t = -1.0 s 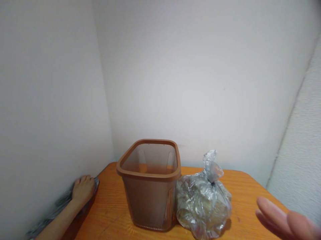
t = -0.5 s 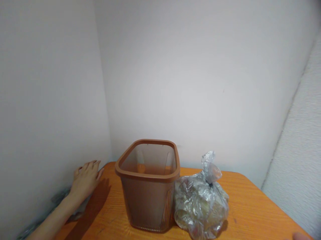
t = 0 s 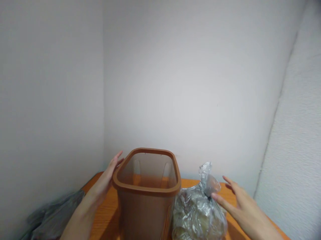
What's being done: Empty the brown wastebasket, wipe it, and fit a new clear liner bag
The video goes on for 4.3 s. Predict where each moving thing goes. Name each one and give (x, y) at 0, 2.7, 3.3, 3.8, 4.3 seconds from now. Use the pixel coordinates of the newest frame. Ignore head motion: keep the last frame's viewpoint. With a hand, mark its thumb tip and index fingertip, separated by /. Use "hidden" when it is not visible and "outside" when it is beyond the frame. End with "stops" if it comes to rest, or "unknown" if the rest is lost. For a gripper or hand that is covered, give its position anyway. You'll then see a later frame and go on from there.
brown wastebasket: (147, 198) (151, 184) (152, 194) stops
filled clear trash bag: (200, 213) (153, 170) (151, 177) stops
left hand: (117, 156)/(123, 152) (124, 160)/(132, 154) (152, 160)/(147, 159) (148, 166)/(143, 162) (150, 162)/(146, 160)
right hand: (216, 192)/(221, 176) (158, 146)/(157, 146) (150, 156)/(157, 155) (164, 156)/(163, 157) (162, 162)/(157, 160)

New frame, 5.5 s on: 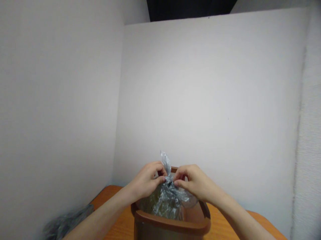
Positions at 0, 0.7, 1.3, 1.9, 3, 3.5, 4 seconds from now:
filled clear trash bag: (168, 202) (171, 204) (170, 203) (172, 201) (172, 210) (171, 213) (170, 215)
left hand: (165, 181)/(166, 181) (168, 183)/(163, 181) (160, 177)/(156, 178) (143, 172)/(138, 171) (131, 222)/(134, 229) unknown
right hand: (176, 183)/(174, 184) (183, 184)/(180, 184) (186, 177)/(187, 181) (205, 177)/(202, 182) (223, 235)/outside unknown

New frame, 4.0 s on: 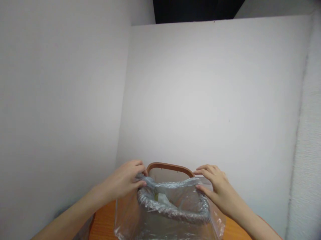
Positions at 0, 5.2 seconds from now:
filled clear trash bag: (171, 205) (169, 184)
right hand: (198, 183)/(195, 176) (198, 169)/(194, 179)

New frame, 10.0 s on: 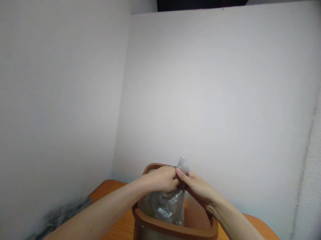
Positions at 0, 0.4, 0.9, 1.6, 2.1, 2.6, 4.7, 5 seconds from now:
brown wastebasket: (176, 220) (176, 220) (176, 220) (176, 220) (176, 220) (176, 220) hidden (168, 231)
filled clear trash bag: (166, 203) (168, 202) (170, 204) (168, 205) (168, 204) (167, 201) (287, 212) outside
right hand: (176, 169)/(168, 176) (183, 163)/(176, 169) (182, 167)/(178, 171) (181, 183)/(174, 186) (183, 184)/(172, 186) (191, 186)/(175, 182) (274, 140)/(272, 143) (301, 194)/(302, 200)

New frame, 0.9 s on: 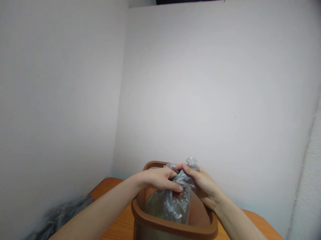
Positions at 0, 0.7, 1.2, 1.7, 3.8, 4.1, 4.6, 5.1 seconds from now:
brown wastebasket: (175, 219) (175, 219) (175, 219) (175, 219) hidden (166, 224) (164, 221) (166, 225)
filled clear trash bag: (170, 201) (168, 202) (168, 201) (167, 198) (287, 208) outside outside outside
left hand: (183, 192)/(178, 196) (174, 178)/(171, 182) (175, 166)/(175, 173) (172, 155)/(169, 160) unknown
right hand: (182, 164)/(178, 168) (181, 181)/(173, 184) (183, 182)/(172, 183) (191, 183)/(175, 180) (277, 137)/(274, 140) (302, 190)/(302, 196) (275, 229)/(272, 225) (286, 237)/(295, 220)

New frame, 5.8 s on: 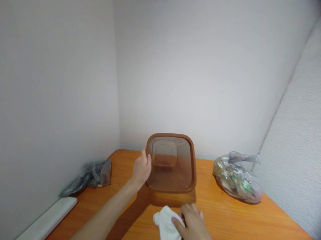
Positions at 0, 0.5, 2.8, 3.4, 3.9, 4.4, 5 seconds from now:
brown wastebasket: (171, 164) (172, 178) (175, 185) (172, 179) (174, 179) (176, 183) (181, 182)
white wiping cloth: (168, 224) hidden (158, 198) (160, 170) (167, 195) (163, 205) hidden
left hand: (149, 155)/(147, 150) (146, 180)/(147, 169) (155, 176)/(160, 162) (145, 186)/(145, 172) (145, 185)/(147, 170) (165, 166)/(173, 162) (163, 176)/(179, 163)

